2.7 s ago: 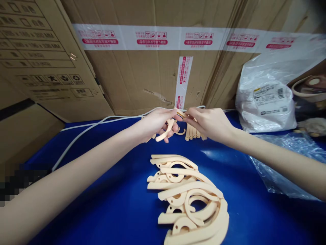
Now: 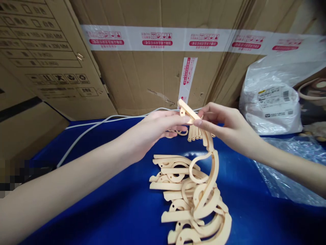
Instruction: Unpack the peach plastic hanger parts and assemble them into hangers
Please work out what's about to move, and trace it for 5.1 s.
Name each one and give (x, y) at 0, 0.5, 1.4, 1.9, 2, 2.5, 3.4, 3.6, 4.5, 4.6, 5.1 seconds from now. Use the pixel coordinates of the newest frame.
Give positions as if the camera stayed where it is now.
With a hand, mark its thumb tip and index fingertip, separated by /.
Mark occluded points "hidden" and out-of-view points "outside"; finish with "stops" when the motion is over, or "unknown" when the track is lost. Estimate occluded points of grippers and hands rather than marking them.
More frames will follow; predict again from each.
peach folding hanger: (206, 153) (207, 137) (183, 115) (179, 121) (178, 120) (171, 126) (160, 132) (164, 132) (208, 120) (217, 127) (216, 131)
peach hanger arm: hidden hidden hidden hidden hidden (202, 113) (191, 125) stops
left hand: (191, 121)/(194, 123) (169, 115)/(165, 123) (177, 110)/(184, 132) (187, 132)/(191, 117) (186, 134)/(195, 116) (167, 140)/(177, 128) (175, 111)/(172, 124) (175, 112)/(171, 124) (181, 108)/(171, 122) (181, 109)/(174, 124) (179, 120)/(173, 123)
right hand: (194, 122)/(196, 124) (183, 115)/(186, 122) (209, 91)/(217, 93) (196, 118)/(193, 117) (197, 118)/(192, 117) (196, 107)/(194, 114) (191, 118)/(191, 118) (189, 116)/(190, 117) (192, 111)/(191, 114) (193, 113)/(195, 117) (207, 96)/(203, 96)

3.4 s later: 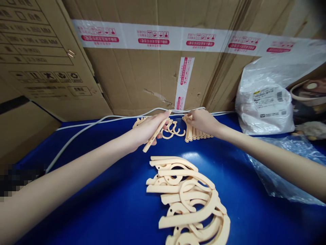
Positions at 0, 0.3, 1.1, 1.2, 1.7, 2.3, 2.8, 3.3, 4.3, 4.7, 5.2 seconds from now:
peach folding hanger: (157, 133) (161, 133) (206, 121) (215, 128) (214, 132) (180, 115) (182, 121) (204, 118) (197, 125) hidden hidden
small peach hanger clip: hidden hidden hidden hidden hidden hidden (172, 117) (144, 122) stops
left hand: (173, 111)/(169, 124) (173, 113)/(169, 125) (178, 109)/(169, 123) (178, 110)/(172, 125) (176, 121)/(170, 123) (175, 113)/(175, 124) (174, 111)/(171, 120) (145, 114)/(144, 118) (178, 146)/(177, 142) (177, 145)/(177, 135) (187, 141)/(187, 129)
right hand: (188, 118)/(188, 119) (186, 117)/(188, 118) (189, 111)/(188, 115) (191, 113)/(192, 118) (204, 97)/(200, 97) (197, 110)/(198, 114) (184, 120)/(182, 126) (203, 115)/(199, 114) (198, 129)/(192, 129) unknown

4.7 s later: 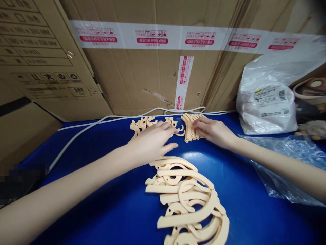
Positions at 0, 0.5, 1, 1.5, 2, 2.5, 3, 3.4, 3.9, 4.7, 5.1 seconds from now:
peach folding hanger: (196, 197) (196, 197) (196, 197) (196, 197) (204, 168) (225, 156) (232, 145) (170, 117) (173, 125) (164, 136) (181, 130)
small peach hanger clip: hidden hidden hidden hidden hidden (167, 139) (143, 131) hidden hidden hidden hidden
left hand: (176, 145)/(176, 135) (187, 141)/(187, 129) (191, 141)/(188, 127) (174, 149)/(175, 144) (178, 135)/(177, 143) (172, 114)/(166, 128) (160, 113)/(156, 111) (178, 133)/(183, 124) (185, 141)/(185, 139) (183, 114)/(175, 129) (176, 112)/(180, 122)

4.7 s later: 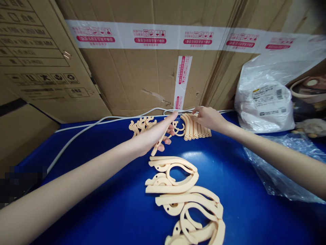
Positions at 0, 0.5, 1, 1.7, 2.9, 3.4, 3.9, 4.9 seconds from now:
peach folding hanger: (163, 136) (180, 130) (212, 121) (200, 114) (205, 114) (201, 123) (200, 126) hidden
peach folding hanger: (179, 171) (179, 171) (179, 171) (179, 171) (179, 171) (179, 171) (179, 171) (193, 152)
small peach hanger clip: hidden hidden hidden hidden (156, 132) (167, 126) (151, 128) hidden
left hand: (182, 114)/(175, 129) (176, 111)/(179, 122) (177, 107)/(171, 123) (175, 110)/(172, 122) (165, 112)/(160, 121) (174, 129)/(172, 119) (190, 139)/(190, 129) (177, 134)/(177, 132)
right hand: (192, 116)/(193, 114) (182, 111)/(182, 126) unknown

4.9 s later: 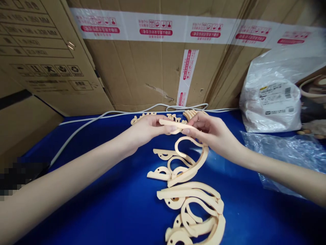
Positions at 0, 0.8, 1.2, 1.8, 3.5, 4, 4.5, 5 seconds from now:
peach folding hanger: (196, 148) (206, 133) (226, 128) (178, 106) (189, 117) (218, 117) (230, 131) (197, 103)
small peach hanger clip: hidden (165, 123) (141, 124) hidden hidden hidden hidden hidden
left hand: (181, 129)/(181, 128) (169, 93)/(165, 107) (143, 112)/(138, 116) (179, 116)/(186, 111) unknown
right hand: (185, 132)/(190, 132) (184, 104)/(185, 113) (200, 92)/(193, 102) (209, 106)/(214, 98) (195, 106)/(192, 118) (200, 102)/(197, 104) (211, 93)/(205, 95) (213, 103)/(223, 100)

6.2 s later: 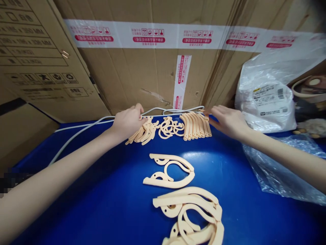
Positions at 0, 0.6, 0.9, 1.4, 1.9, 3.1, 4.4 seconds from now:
peach folding hanger: (172, 171) (173, 171) (186, 158) (223, 132) (236, 127) (163, 133) (230, 126)
small peach hanger clip: hidden hidden hidden (166, 108) (139, 126) (140, 124) hidden
peach hanger arm: hidden hidden hidden hidden hidden (211, 118) (208, 126)
left hand: (149, 118)/(145, 116) (157, 159)/(158, 157) (178, 133)/(175, 137) (170, 99)/(167, 107) (148, 111)/(143, 110) (182, 119)/(179, 128) (172, 112)/(169, 120)
right hand: (207, 118)/(205, 117) (208, 126)/(202, 126) (181, 139)/(179, 137) (191, 104)/(186, 111) (205, 99)/(198, 97) (207, 110)/(207, 112) (201, 101)/(196, 107)

